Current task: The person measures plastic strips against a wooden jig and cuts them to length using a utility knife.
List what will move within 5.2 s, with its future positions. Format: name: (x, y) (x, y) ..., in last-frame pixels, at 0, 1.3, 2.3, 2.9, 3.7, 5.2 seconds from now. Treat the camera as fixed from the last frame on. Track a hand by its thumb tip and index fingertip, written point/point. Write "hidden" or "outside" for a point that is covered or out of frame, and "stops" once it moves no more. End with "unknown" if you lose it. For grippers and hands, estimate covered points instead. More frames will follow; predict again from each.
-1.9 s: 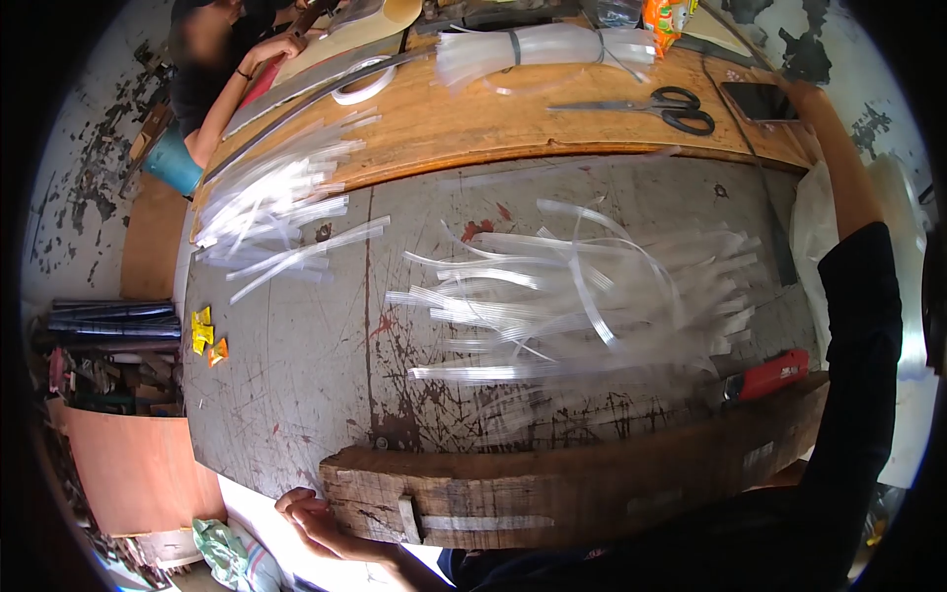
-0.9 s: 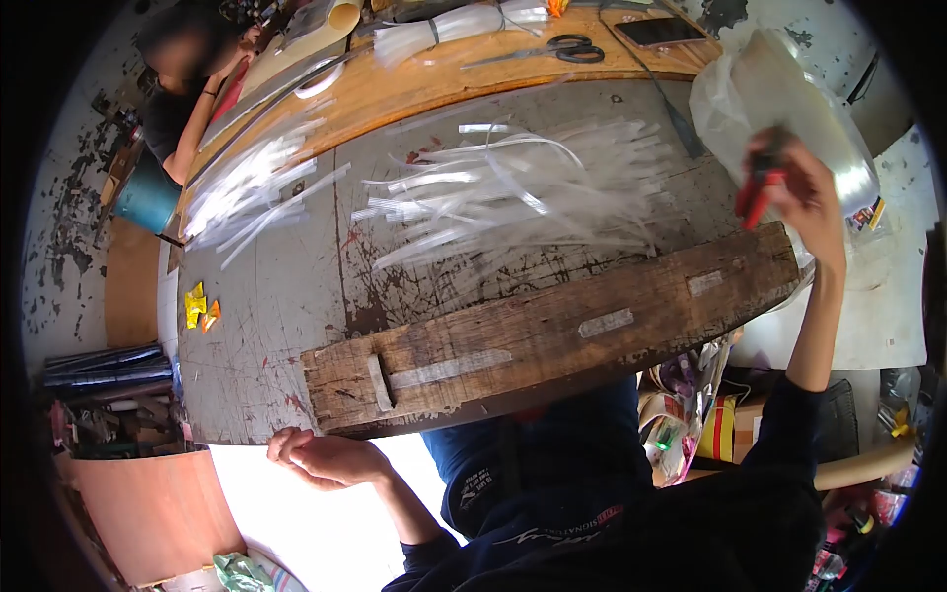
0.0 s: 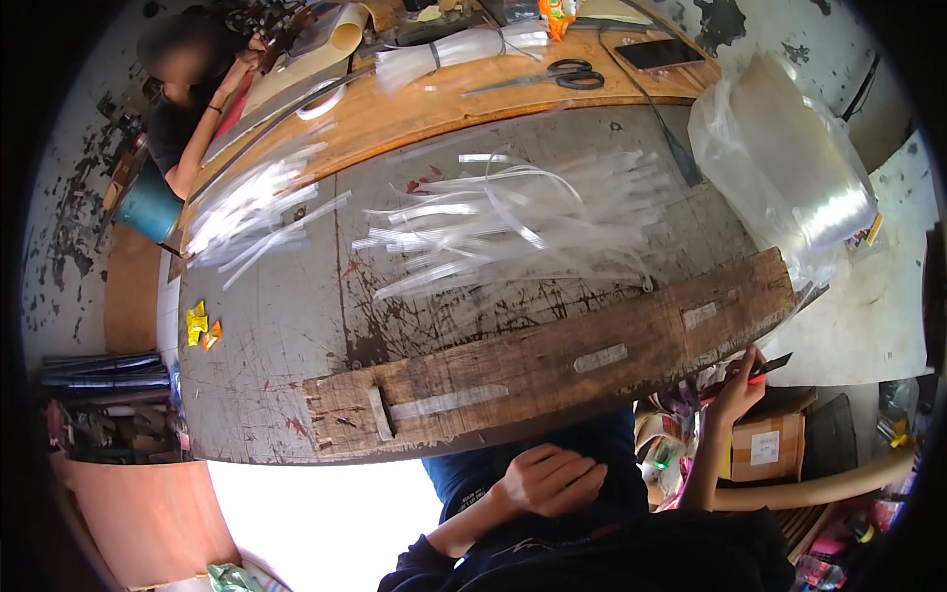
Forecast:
red utility knife: (755, 373) (646, 421) (593, 348) (617, 384) (678, 385) hidden
wooden plank jig: (559, 367) (559, 367) (553, 361) (574, 355) stops
long clear plastic strip: hidden (565, 444) (524, 389) (527, 393) (605, 345) (595, 465)
left hand: (600, 473)/(599, 467) (528, 461)/(517, 461) (301, 430)/(332, 354) (333, 483)/(316, 463) (573, 398)/(570, 376) (471, 504)/(471, 496)
right hand: (749, 350)/(743, 349) (642, 426)/(610, 415) (574, 382)/(573, 377) (577, 384)/(575, 367) (669, 377)/(644, 359) (700, 435)/(703, 417)

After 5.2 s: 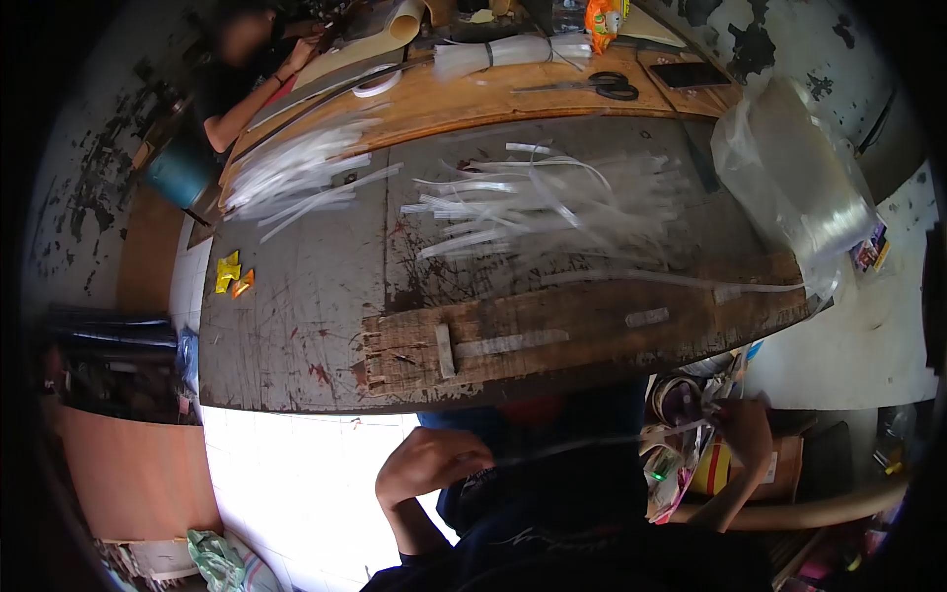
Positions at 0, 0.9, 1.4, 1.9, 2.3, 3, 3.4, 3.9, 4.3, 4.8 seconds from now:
red utility knife: hidden hidden hidden hidden hidden (621, 436) (545, 306) (514, 308) stops
long clear plastic strip: (607, 440) (587, 415) (546, 469) (562, 459) (571, 458) (582, 458) (499, 348) (478, 346) (477, 349) (487, 351)
left hand: (486, 465)/(486, 458) (502, 461)/(500, 452) (449, 459)/(458, 421) (461, 452)/(461, 398) (475, 464)/(473, 383) (562, 451)/(549, 435) (462, 386)/(429, 373) (452, 375)/(439, 375) (454, 372)/(441, 376) (488, 387)/(480, 372)
right hand: (706, 426)/(709, 409) (656, 424)/(650, 404) (600, 457)/(589, 441) (614, 446)/(607, 443) (621, 445)/(611, 440) (617, 462)/(592, 437) (523, 349)/(549, 341) (497, 341)/(534, 346) (496, 344)/(537, 352) (497, 345)/(542, 355)

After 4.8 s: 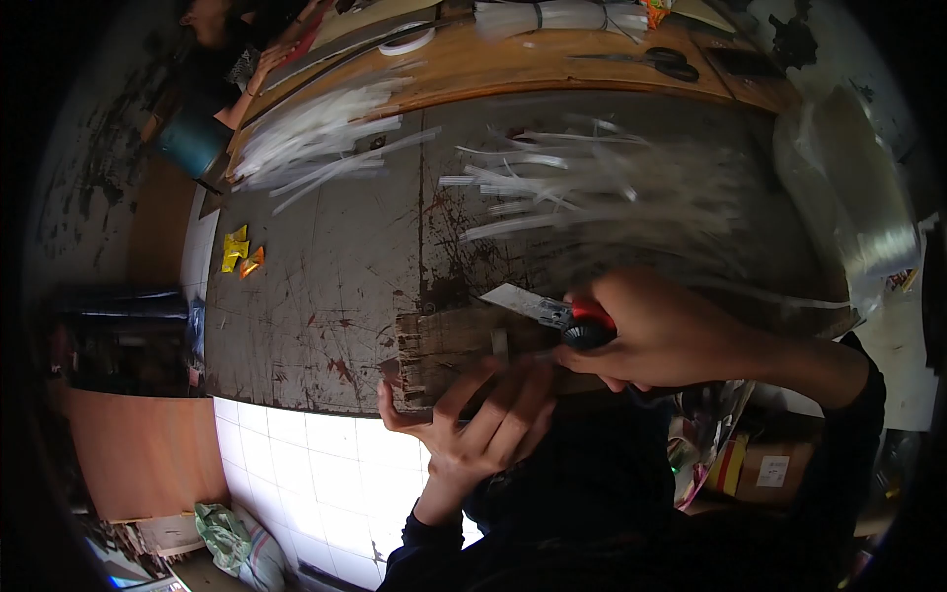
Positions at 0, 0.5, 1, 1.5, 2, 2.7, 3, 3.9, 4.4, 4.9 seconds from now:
red utility knife: (584, 321) (836, 298) (839, 291) (836, 287) (833, 289) (828, 290) (829, 287) (781, 368) (781, 356) (784, 359)
long clear plastic strip: (547, 360) (676, 349) (705, 338) (700, 337) (700, 335) (696, 337) (695, 337) (703, 337) (703, 336) (812, 317)
left hand: (542, 397)/(535, 382) (550, 400)/(552, 359) (560, 396)/(544, 354) (556, 397)/(540, 356) (560, 394)/(543, 356) (753, 387)/(765, 320) (763, 356)/(776, 318) (757, 340)/(769, 321) (764, 330)/(770, 315) (765, 329)/(771, 318)
right hand: (564, 357)/(614, 370) (810, 329)/(812, 316) (816, 308)/(827, 311) (815, 304)/(830, 305) (813, 303)/(828, 304) (812, 305)/(826, 297) (813, 305)/(825, 290) (766, 384)/(785, 367) (767, 374)/(788, 369) (770, 376)/(793, 365)

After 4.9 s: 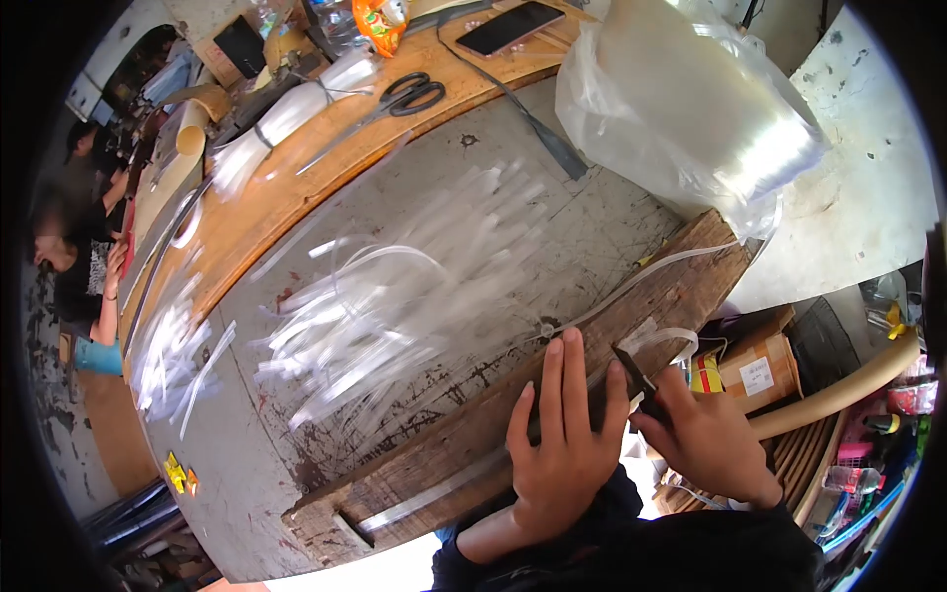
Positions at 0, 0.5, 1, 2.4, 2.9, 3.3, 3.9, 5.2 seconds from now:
red utility knife: (651, 397) (699, 357) (713, 402) (456, 529) (378, 487) (376, 497) (375, 501) (672, 273)
long clear plastic strip: (673, 336) (648, 354) (681, 372) (406, 560) (364, 528) (365, 529) (374, 525) (496, 448)
cut clear plastic strip: (481, 471) (463, 473) (292, 412) hidden hidden hidden hidden hidden
left hand: (605, 387)/(609, 371) (600, 424)/(613, 387) (290, 445)/(286, 434) (362, 549)/(351, 544) (369, 540)/(358, 538) (373, 539)/(362, 534) (407, 541)/(388, 534) (416, 530)/(394, 514)
right hand: (636, 425)/(666, 398) (668, 363)/(684, 342) (674, 403)/(688, 402) (447, 571)/(499, 548) (378, 527)/(402, 515) (380, 533)/(409, 526) (383, 527)/(421, 531) (656, 324)/(681, 307)

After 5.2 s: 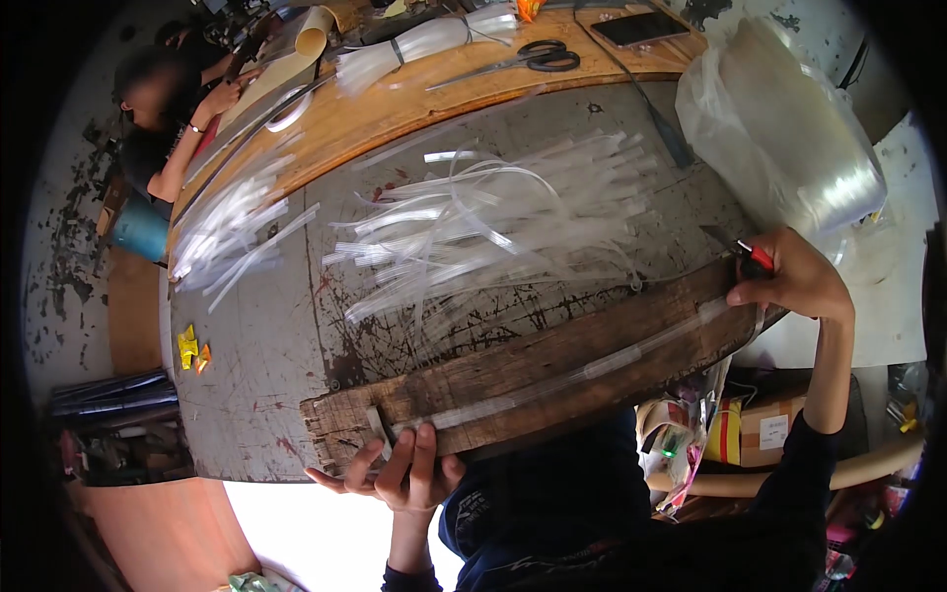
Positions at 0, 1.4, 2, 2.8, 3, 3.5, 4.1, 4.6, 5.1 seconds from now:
red utility knife: (755, 259) (729, 375) (721, 372) (748, 375) (786, 322) (783, 327) (787, 367) (757, 380) (457, 405)
long clear plastic strip: (570, 377) (554, 396) (550, 397) (734, 300) (734, 300) (728, 309) (751, 303) (685, 335) (420, 429)
cut clear plastic strip: hidden hidden hidden (542, 395) (537, 392) (514, 402) (306, 150) hidden hidden
left hand: (449, 455)/(430, 433) (673, 345)/(682, 329) (667, 349)/(684, 329) (673, 354)/(682, 324) (678, 366)/(682, 331) (637, 367)/(661, 330) (294, 243)/(282, 205) (507, 391)/(495, 339) (386, 455)/(377, 437)
right hand: (733, 301)/(756, 292) (723, 395)/(734, 363) (710, 399)/(730, 374) (727, 391)/(753, 374) (762, 323)/(781, 309) (750, 327)/(761, 318) (756, 354)/(764, 347) (718, 366)/(724, 363) (432, 442)/(478, 445)

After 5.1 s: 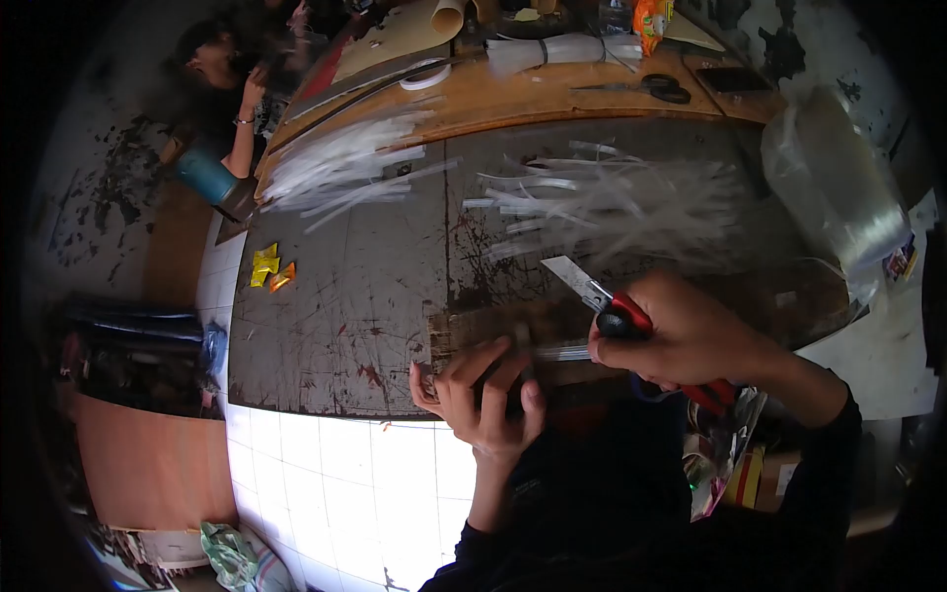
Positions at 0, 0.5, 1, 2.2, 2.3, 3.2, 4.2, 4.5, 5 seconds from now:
red utility knife: (624, 317) (621, 309) (622, 311) (831, 285) (830, 278) (816, 270) (816, 255) (795, 258) (854, 301)
long clear plastic strip: (565, 352) (563, 350) (565, 351) (693, 337) (693, 337) (698, 329) (667, 334) stops
left hand: (527, 374)/(514, 359) (526, 369)/(512, 360) (527, 372)/(515, 360) (577, 391)/(551, 353) (579, 390)/(550, 353) (575, 392)/(542, 353) (731, 357)/(743, 310) (735, 356)/(744, 310) (744, 361)/(756, 318)
right hand: (596, 351)/(631, 360) (594, 341)/(629, 347) (596, 340)/(625, 348) (807, 312)/(819, 306) (807, 307)/(818, 301) (799, 298)/(815, 295) (800, 297)/(822, 257) (780, 305)/(804, 260) (852, 310)/(860, 297)

